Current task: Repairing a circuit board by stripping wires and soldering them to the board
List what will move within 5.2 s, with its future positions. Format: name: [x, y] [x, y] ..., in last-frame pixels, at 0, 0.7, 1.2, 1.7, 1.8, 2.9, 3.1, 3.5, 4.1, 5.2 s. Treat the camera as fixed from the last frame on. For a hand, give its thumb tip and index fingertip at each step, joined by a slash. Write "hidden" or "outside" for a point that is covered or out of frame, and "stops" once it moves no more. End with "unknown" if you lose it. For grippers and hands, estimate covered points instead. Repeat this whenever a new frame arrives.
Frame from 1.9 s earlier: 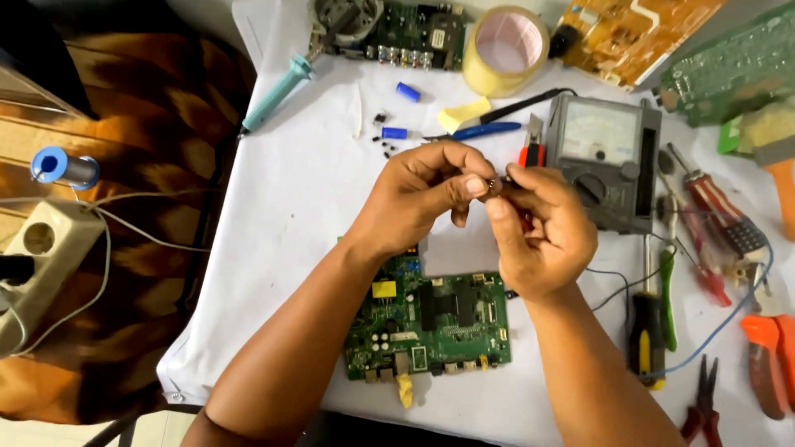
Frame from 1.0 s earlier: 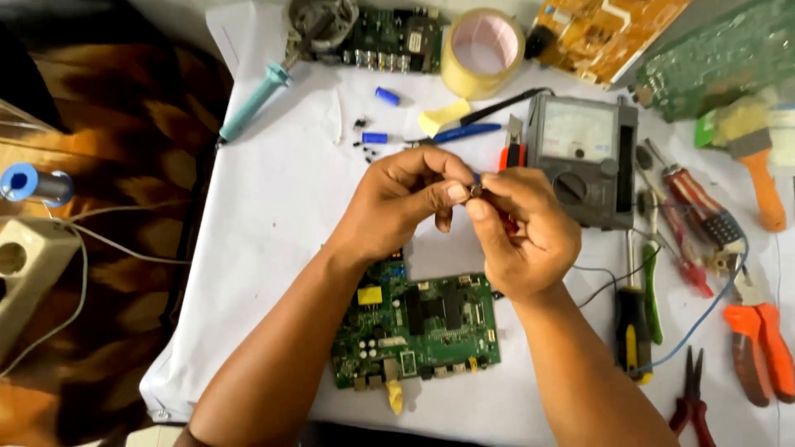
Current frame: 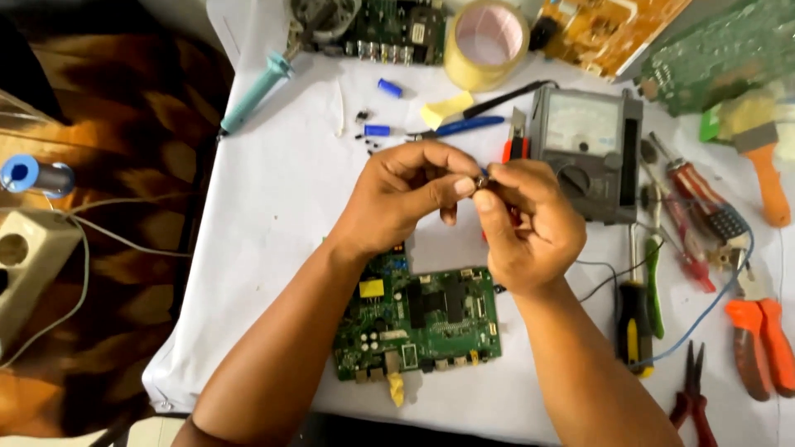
small black electronic component: [479, 183] [477, 179] [479, 179] [477, 180] [478, 184] [466, 172] [468, 175] [472, 180] [471, 179] [430, 135]
left hand: [469, 183]/[471, 166] [468, 183]/[466, 167] [470, 184]/[468, 166] [468, 186]/[465, 168] [467, 186]/[465, 169] [458, 170]/[460, 152] [461, 175]/[461, 155] [463, 181]/[462, 159] [462, 182]/[459, 159] [417, 136]/[409, 117]

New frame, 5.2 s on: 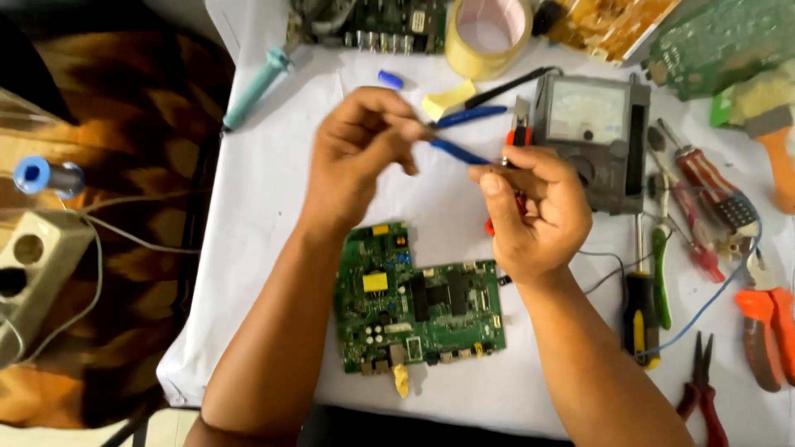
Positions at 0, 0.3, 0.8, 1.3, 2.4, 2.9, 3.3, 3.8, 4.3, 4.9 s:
red and black multimeter probes: [517, 190] [523, 190] [517, 189] [525, 182] [560, 158] [561, 156] [554, 156] [550, 156] [550, 153] [544, 164]
small black electronic component: [430, 130] [390, 121] hidden hidden hidden hidden hidden hidden hidden hidden
small black transistor: hidden hidden hidden hidden [495, 265] hidden hidden hidden hidden [483, 179]
left hand: [417, 132]/[408, 113] [384, 123]/[381, 114] [374, 137]/[386, 126] [371, 139]/[388, 127] [470, 264]/[474, 259] [490, 264]/[496, 258] [486, 256]/[478, 259] [485, 255]/[478, 261] [493, 242]/[483, 246] [473, 182]/[474, 195]
right hand: [491, 181]/[505, 160] [499, 177]/[514, 155] [497, 174]/[514, 153] [506, 169]/[524, 148] [544, 146]/[565, 128] [545, 146]/[564, 127] [538, 148]/[556, 129] [535, 147]/[554, 128] [534, 148]/[552, 129] [519, 163]/[547, 133]

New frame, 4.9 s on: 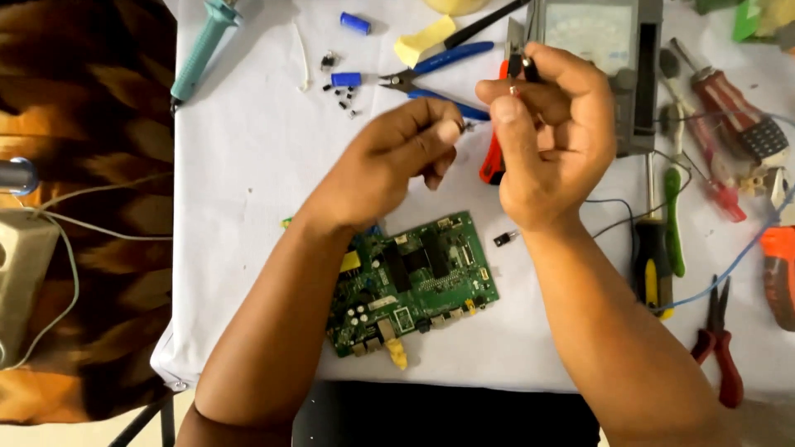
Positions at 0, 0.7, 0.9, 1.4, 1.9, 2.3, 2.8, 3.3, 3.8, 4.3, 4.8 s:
red and black multimeter probes: [534, 99] [503, 116] [499, 121] [505, 120] [508, 122] [505, 114] [506, 99] [503, 103] [521, 97] [506, 98] [490, 177]
small black transistor: [463, 125] [453, 113] [454, 121] [461, 120] [461, 118] [465, 116] [470, 117] [463, 120] [467, 111] [455, 107] hidden
left hand: [452, 131]/[456, 145] [445, 118]/[454, 135] [447, 121]/[444, 141] [454, 123]/[447, 125] [449, 122]/[442, 118] [455, 120]/[451, 118] [459, 120]/[454, 114] [455, 119]/[451, 114] [454, 127]/[454, 103] [443, 119]/[447, 102] [391, 88]/[391, 79]
right hand: [505, 102]/[536, 61] [463, 121]/[503, 67] [465, 123]/[502, 65] [464, 122]/[509, 62] [467, 123]/[505, 62] [471, 116]/[502, 63] [485, 108]/[504, 65] [483, 114]/[506, 64] [492, 106]/[496, 97] [484, 104]/[516, 58] [505, 153]/[478, 148]

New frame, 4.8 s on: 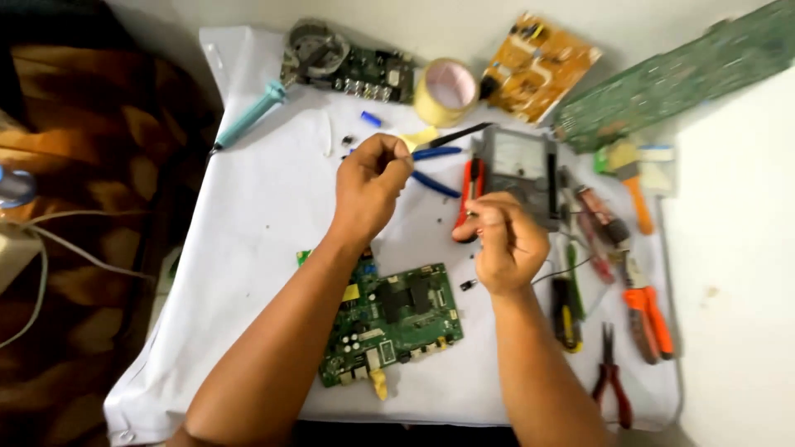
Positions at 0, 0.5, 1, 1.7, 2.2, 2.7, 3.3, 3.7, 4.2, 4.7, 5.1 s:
red and black multimeter probes: [477, 226] [490, 374] outside hidden hidden hidden hidden hidden hidden hidden hidden
red-handled needle-nose pliers: [609, 370] [609, 370] [609, 370] [612, 371] [727, 384] [521, 219] [442, 178] [439, 180] [434, 186] [438, 183] [440, 182]
left hand: [406, 165]/[406, 160] [414, 172]/[414, 167] [430, 185]/[424, 188] [432, 183]/[420, 183] [433, 187]/[435, 185] [433, 174]/[429, 177] [431, 163]/[427, 163] [429, 164]/[425, 163] [427, 166]/[424, 169] [430, 169]/[428, 158] [429, 167]/[426, 159]
right hand: [488, 211]/[469, 207] [471, 357]/[479, 379] outside/[491, 426] [603, 411]/[622, 409] [713, 442]/[705, 424] [539, 242]/[492, 210] [462, 190]/[440, 191] [461, 191]/[445, 199] [451, 197]/[442, 203] [460, 194]/[446, 207] [460, 189]/[444, 200]

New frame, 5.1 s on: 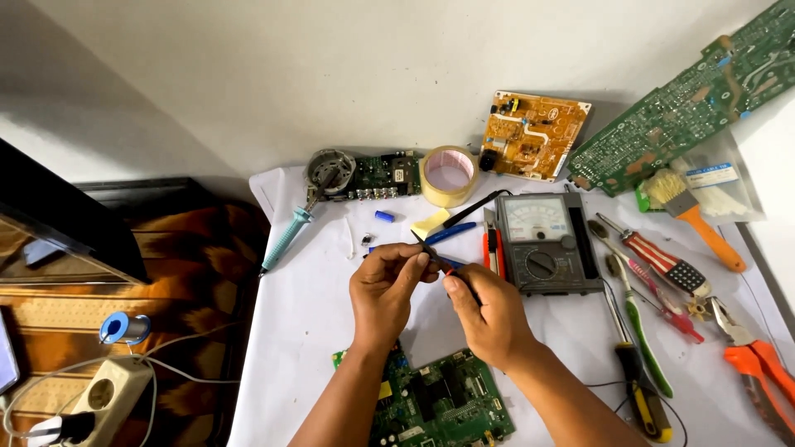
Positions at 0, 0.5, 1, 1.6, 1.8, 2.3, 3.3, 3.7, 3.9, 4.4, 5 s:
red-handled needle-nose pliers: [445, 266] [475, 251] [458, 272] stops
small black transistor: [427, 252] [419, 255] [408, 260] stops
left hand: [422, 260]/[419, 252] [412, 262]/[413, 253] [402, 265]/[404, 258] [403, 265]/[405, 261] [405, 266]/[407, 262] [404, 268]/[406, 262] [404, 263]/[405, 257] stops
right hand: [449, 279]/[443, 288] [476, 270]/[466, 271] [451, 288]/[466, 284] [447, 290]/[465, 283] [446, 291]/[466, 285] [447, 289]/[466, 283] [438, 287]/[469, 296] stops

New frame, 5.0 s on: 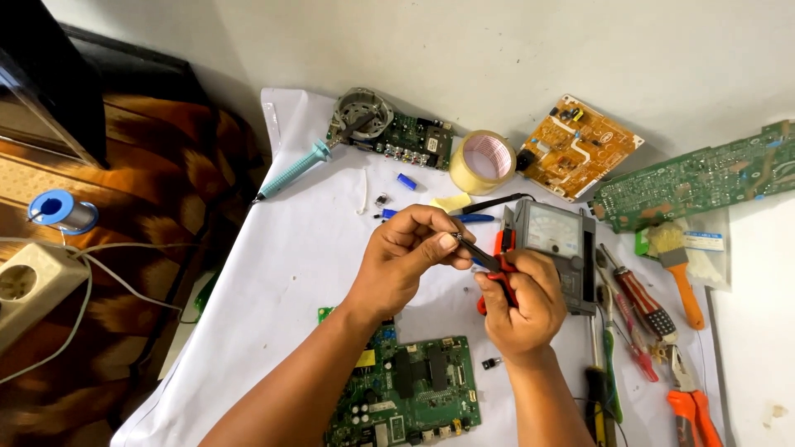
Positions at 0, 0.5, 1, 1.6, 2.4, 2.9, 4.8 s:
red-handled needle-nose pliers: [497, 266] [503, 266] [497, 265] [472, 260] [474, 264] [482, 261] [482, 243]
left hand: [450, 236]/[452, 229] [452, 239]/[453, 232] [452, 236]/[453, 228] [451, 233]/[450, 226] [455, 239]/[454, 234] [452, 232]/[450, 229] [401, 184]/[403, 170]
right hand: [479, 272]/[500, 290] [485, 270]/[498, 285] [483, 270]/[494, 285] [478, 273]/[446, 285] [480, 279]/[460, 296] [489, 275]/[466, 265] [471, 267]/[457, 268]

